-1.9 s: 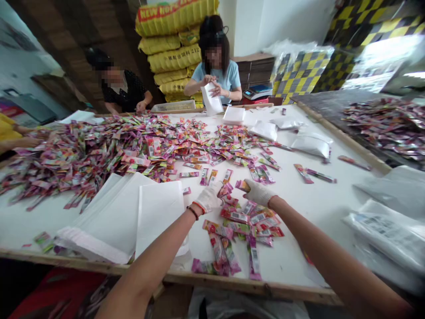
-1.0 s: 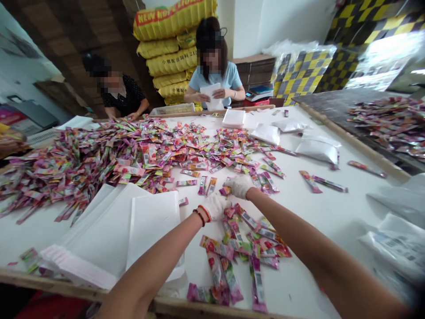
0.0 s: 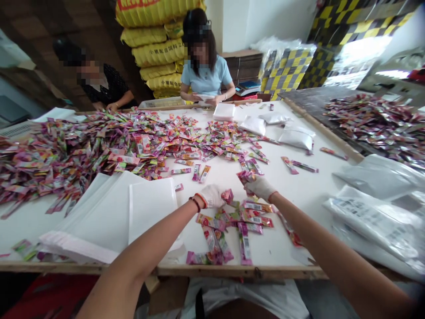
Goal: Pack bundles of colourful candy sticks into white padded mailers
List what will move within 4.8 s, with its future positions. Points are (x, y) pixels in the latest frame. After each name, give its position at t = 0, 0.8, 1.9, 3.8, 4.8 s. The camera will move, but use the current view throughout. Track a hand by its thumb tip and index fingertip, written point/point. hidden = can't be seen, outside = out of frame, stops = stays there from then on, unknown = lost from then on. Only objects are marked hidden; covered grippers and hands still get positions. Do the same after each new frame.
bundle of pink and purple candy sticks: (231, 222) (226, 220) (251, 211) (220, 248) (233, 222)
white padded mailer: (153, 214) (153, 214) (153, 214) (152, 213) (194, 208)
left hand: (224, 201)/(224, 198) (215, 201)/(215, 196) (252, 200)/(247, 193) (179, 231)/(181, 225) (222, 226)/(230, 219)
right hand: (246, 185)/(245, 187) (236, 217)/(235, 213) (264, 216)/(263, 212) (213, 248)/(212, 246) (231, 234)/(226, 214)

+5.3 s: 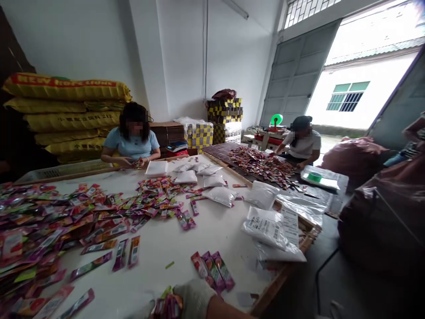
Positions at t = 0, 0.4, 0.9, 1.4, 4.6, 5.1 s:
bundle of pink and purple candy sticks: (167, 306) (165, 318) outside outside hidden hidden
white padded mailer: outside (113, 316) (113, 310) (103, 313) outside outside
right hand: outside/(178, 312) outside/(168, 303) outside (165, 316)/(163, 310) outside unknown

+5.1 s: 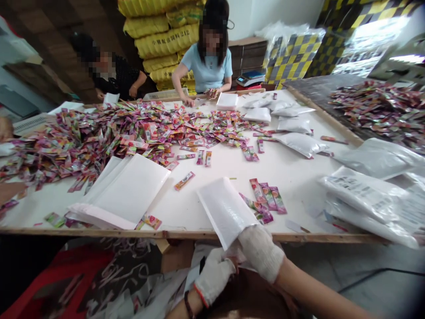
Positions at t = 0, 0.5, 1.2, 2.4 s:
white padded mailer: (226, 213) (220, 220) (223, 216) (275, 129)
left hand: (237, 258)/(237, 267) (220, 260)/(221, 274) (202, 251)/(203, 258) (189, 255)/(193, 261)

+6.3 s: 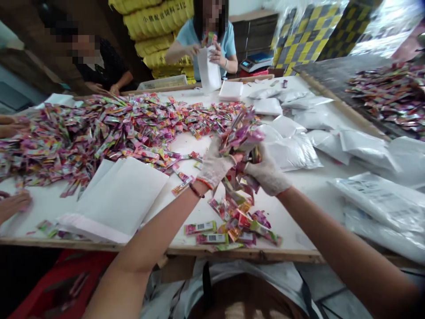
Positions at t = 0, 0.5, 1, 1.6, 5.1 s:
heap of colourful candy sticks: (239, 146) (230, 181) (235, 167) stops
left hand: (245, 154)/(238, 136) (230, 223)/(230, 199) (206, 204)/(207, 204) (218, 216)/(224, 211) (199, 198)/(200, 190)
right hand: (237, 164)/(242, 142) (245, 215)/(240, 194) (277, 213)/(268, 188) (264, 221)/(258, 220) (247, 183)/(245, 180)

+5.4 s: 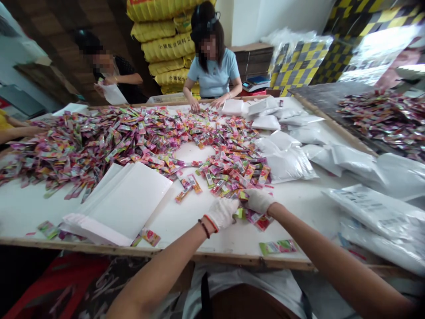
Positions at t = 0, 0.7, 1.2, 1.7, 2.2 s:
bundle of green and pink candy sticks: (260, 189) (272, 200) (273, 214) (283, 232) (277, 241)
left hand: (233, 218)/(235, 206) (240, 198)/(233, 192) (257, 205)/(254, 196) (262, 220)/(257, 208) (254, 220)/(253, 214)

